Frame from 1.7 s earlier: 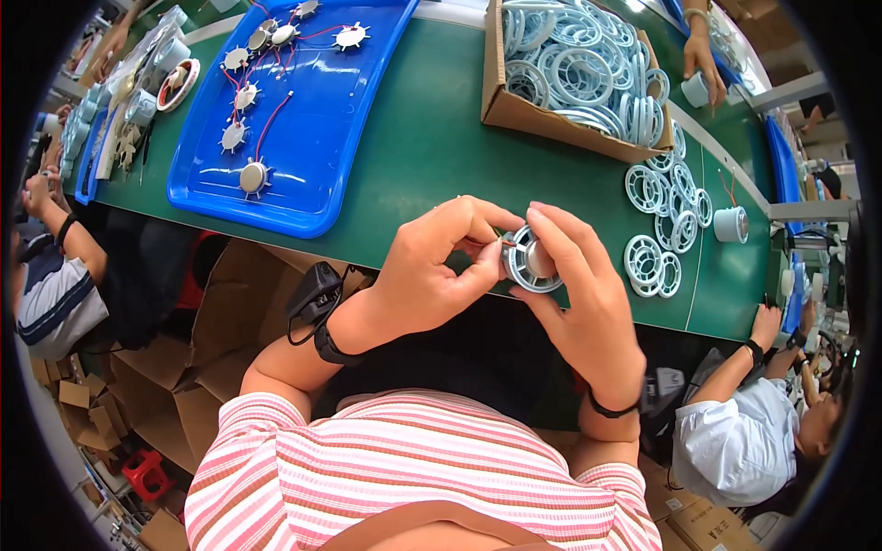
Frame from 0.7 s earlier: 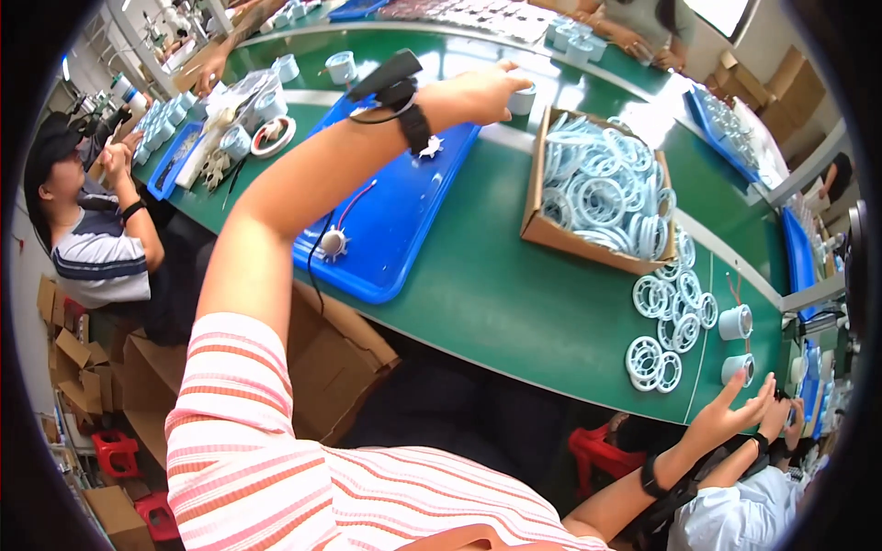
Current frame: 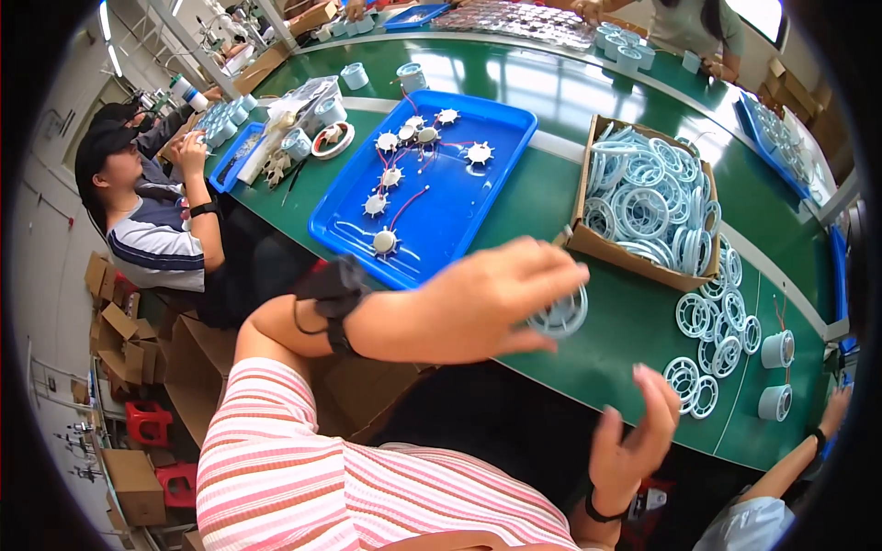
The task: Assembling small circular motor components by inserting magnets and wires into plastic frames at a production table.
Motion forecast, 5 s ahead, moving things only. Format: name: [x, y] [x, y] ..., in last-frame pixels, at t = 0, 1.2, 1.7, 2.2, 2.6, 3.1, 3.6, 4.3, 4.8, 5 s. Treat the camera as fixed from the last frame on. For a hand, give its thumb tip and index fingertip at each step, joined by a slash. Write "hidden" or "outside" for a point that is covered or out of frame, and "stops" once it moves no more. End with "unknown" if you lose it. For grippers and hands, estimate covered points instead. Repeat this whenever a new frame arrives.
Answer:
light blue plastic housing: [558, 306] [577, 351] [579, 346] [579, 346] [579, 346] [579, 346] [579, 346] [577, 359] [761, 390] [762, 409]
round spoked motor with red wire: [384, 242] hidden [413, 228] [547, 340] [554, 397] [583, 376] [583, 353] [579, 369] hidden hidden
left hand: [549, 320]/[582, 250] [419, 239]/[415, 219] [419, 246]/[404, 221] [521, 360]/[543, 283] [509, 406]/[542, 380] [546, 364]/[562, 357] [542, 347]/[544, 343] [545, 356]/[544, 353] [501, 364]/[506, 342] [463, 275]/[457, 260]
right hand: [616, 416]/[664, 381] [550, 360]/[565, 341] [552, 355]/[573, 313] [559, 351]/[570, 305] [553, 412]/[565, 369] [575, 398]/[597, 364] [584, 382]/[592, 347] [563, 387]/[571, 361] [765, 406]/[786, 398] [770, 414]/[784, 407]

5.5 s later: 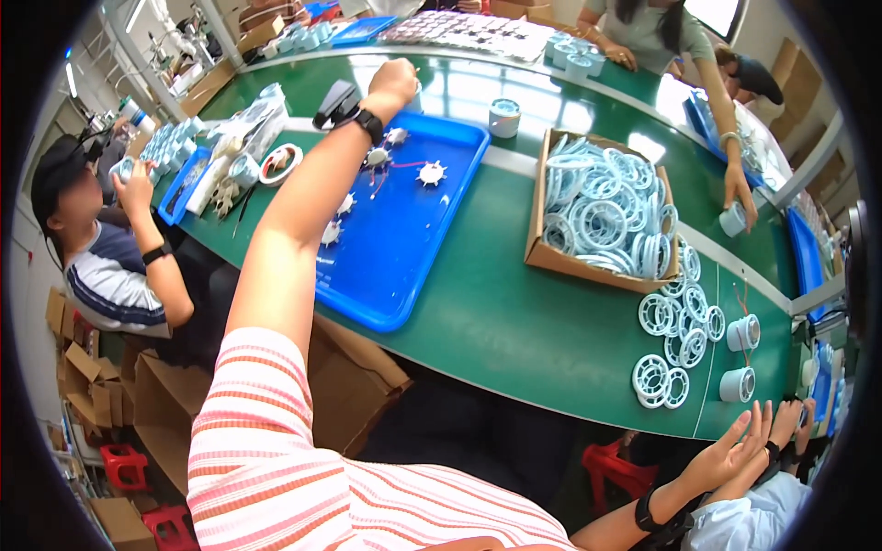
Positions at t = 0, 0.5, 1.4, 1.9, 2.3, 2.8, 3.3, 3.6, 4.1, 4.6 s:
light blue plastic housing: [412, 94] [514, 202] [543, 367] stops
round spoked motor with red wire: [431, 174] [431, 174] [431, 174] [431, 174] [443, 171] [437, 163] [550, 345] [557, 379] [552, 355] [547, 366]
left hand: [416, 79]/[412, 78] [495, 170]/[501, 171] [514, 385]/[515, 378] [499, 359]/[500, 346] [429, 178]/[438, 170] [432, 157]/[427, 156] [515, 335]/[532, 331] [518, 374]/[532, 366] [519, 354]/[527, 349] [512, 353]/[513, 350]
right hand: [748, 418]/[759, 404] [584, 403]/[614, 362] [515, 372]/[552, 324] [524, 378]/[522, 347] [520, 369]/[523, 352] [517, 372]/[520, 350] [501, 391]/[548, 315] [541, 396]/[572, 355] [548, 381]/[569, 351] [549, 387]/[555, 365]

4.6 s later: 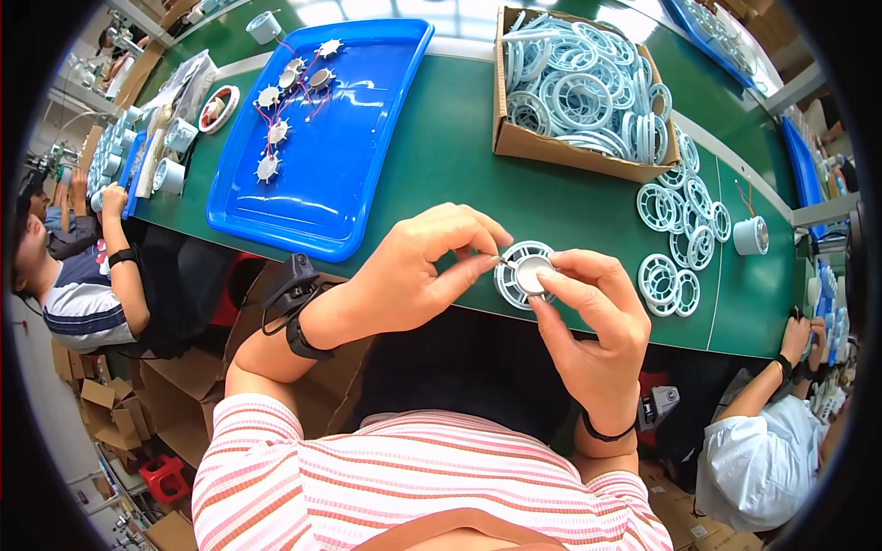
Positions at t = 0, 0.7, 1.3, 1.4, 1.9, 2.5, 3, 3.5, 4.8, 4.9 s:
light blue plastic housing: [526, 274] [528, 273] [528, 282] [529, 284] [525, 280] [521, 276] [739, 275] [748, 273] stops
light blue plastic housing: [263, 28] [263, 28] [263, 28] [263, 28] [263, 28] [263, 28] [263, 28] [347, 1] [515, 266] [519, 276]
left hand: [489, 263]/[490, 260] [489, 271]/[496, 258] [525, 311]/[535, 248] [525, 309]/[534, 247] [513, 296]/[520, 246] [508, 299]/[522, 239] [492, 336]/[516, 313] [342, 3]/[342, 1] [476, 220]/[477, 212] [486, 235]/[484, 229]
right hand: [539, 300]/[542, 273] [538, 298]/[535, 276] [534, 296]/[537, 281] [532, 303]/[537, 288] [472, 171]/[461, 146] [517, 314]/[520, 252] [736, 276]/[759, 264] [751, 299]/[767, 286] [491, 293]/[540, 216] [479, 292]/[518, 214]

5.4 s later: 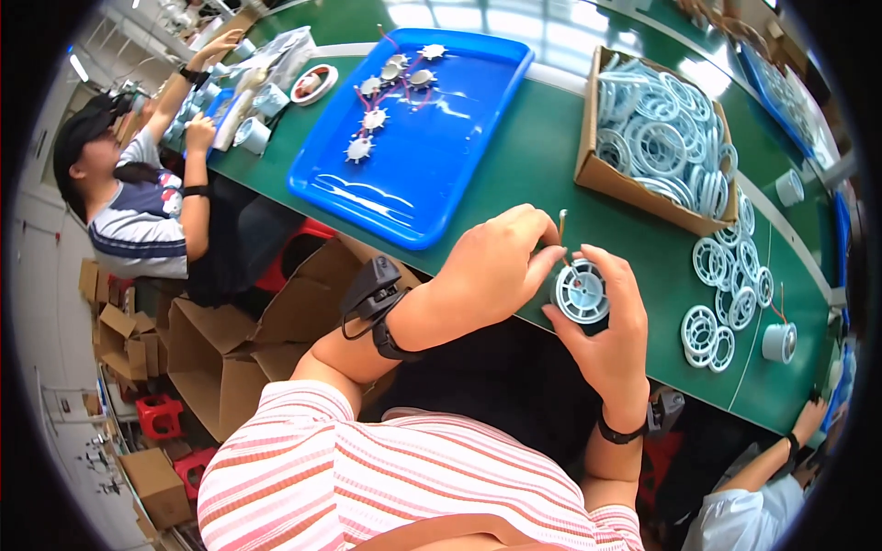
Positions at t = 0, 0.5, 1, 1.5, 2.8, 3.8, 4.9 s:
light blue plastic housing: [580, 292] [584, 292] [591, 290] [591, 290] [591, 299] [588, 299] [786, 351]
round spoked motor with red wire: [358, 149] [405, 169] [474, 203] [591, 303] [596, 296] hidden hidden
left hand: [547, 248]/[542, 237] [370, 133]/[357, 139] [435, 177]/[443, 173] [563, 270]/[575, 268] [568, 293]/[575, 274] [578, 328]/[600, 278] [346, 161]/[322, 146]
right hand: [553, 310]/[582, 250] [557, 312]/[589, 243] [573, 318]/[617, 267] [582, 334]/[608, 303] [603, 331]/[604, 304] [590, 188]/[583, 161] [789, 339]/[806, 331]

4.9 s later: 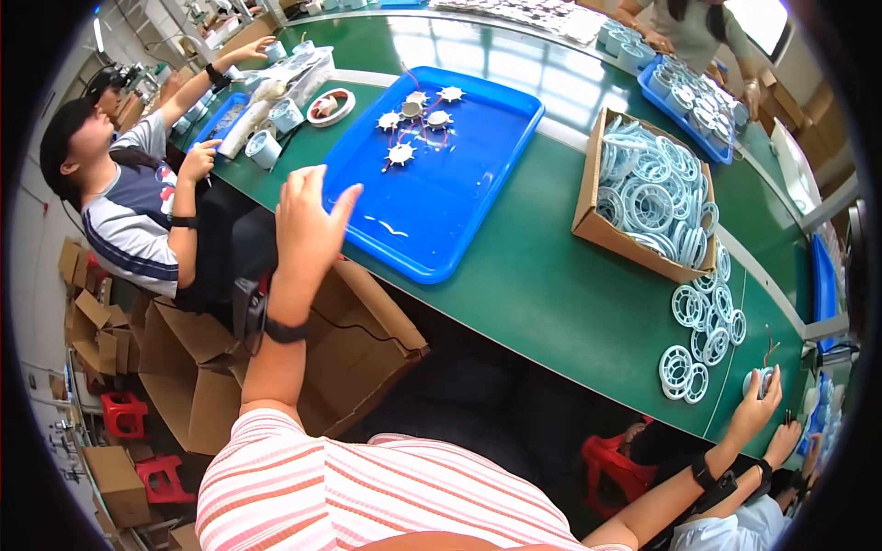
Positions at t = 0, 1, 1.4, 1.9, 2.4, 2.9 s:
blue plastic tray: [427, 168] [467, 121] outside [751, 63] [782, 205] [762, 185]
left hand: [358, 189]/[336, 171] [390, 47]/[380, 33] outside outside/[639, 7] [557, 47]/[557, 61] [631, 76]/[622, 83]
right hand: [761, 372]/[778, 363] [773, 377]/[790, 363] [797, 336]/[800, 300] [803, 173]/[798, 171] [800, 260]/[797, 257] [787, 187]/[786, 194]

